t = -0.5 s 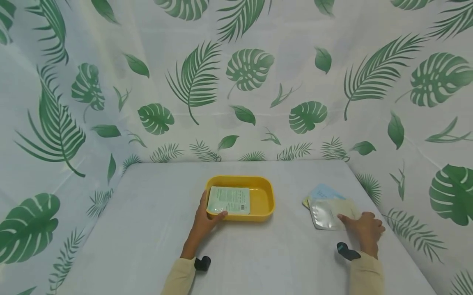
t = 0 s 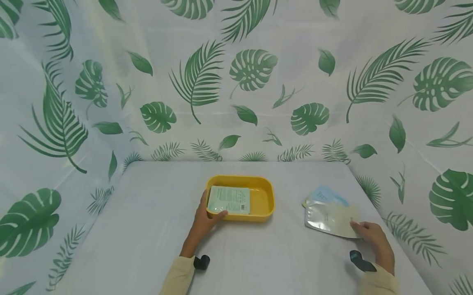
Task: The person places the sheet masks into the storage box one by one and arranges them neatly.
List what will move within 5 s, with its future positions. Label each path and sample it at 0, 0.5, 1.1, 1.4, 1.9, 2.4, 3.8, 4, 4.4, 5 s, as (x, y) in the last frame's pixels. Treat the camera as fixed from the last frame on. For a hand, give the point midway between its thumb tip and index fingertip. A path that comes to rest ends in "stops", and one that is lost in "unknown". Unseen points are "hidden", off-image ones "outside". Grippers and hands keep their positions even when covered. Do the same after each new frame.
cream and silver sheet mask packet: (333, 220) (329, 221) (313, 206) (285, 198) (249, 199) (237, 201) (230, 200) stops
right hand: (362, 226) (358, 224) (339, 209) (313, 200) (276, 195) (266, 198) (257, 203) (258, 202) (267, 192) (330, 206)

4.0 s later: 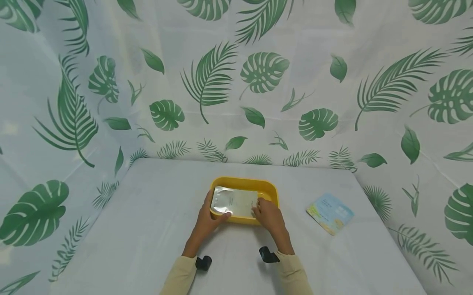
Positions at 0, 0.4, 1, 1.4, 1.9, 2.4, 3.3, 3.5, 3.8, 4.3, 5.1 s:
blue and yellow sheet mask packet: (330, 214) (330, 214) (330, 214) (324, 210) (328, 215) (318, 217) (309, 204) (301, 190) (267, 191) (234, 197) (234, 202)
right hand: (263, 206) (272, 196) (335, 213) (345, 211) (347, 214) (350, 219) (338, 204) (330, 193) (295, 190) (261, 195) (257, 205)

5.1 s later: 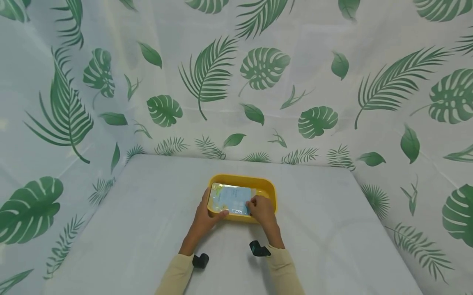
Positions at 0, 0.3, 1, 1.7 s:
right hand: (256, 203) (256, 204) (292, 200) unknown

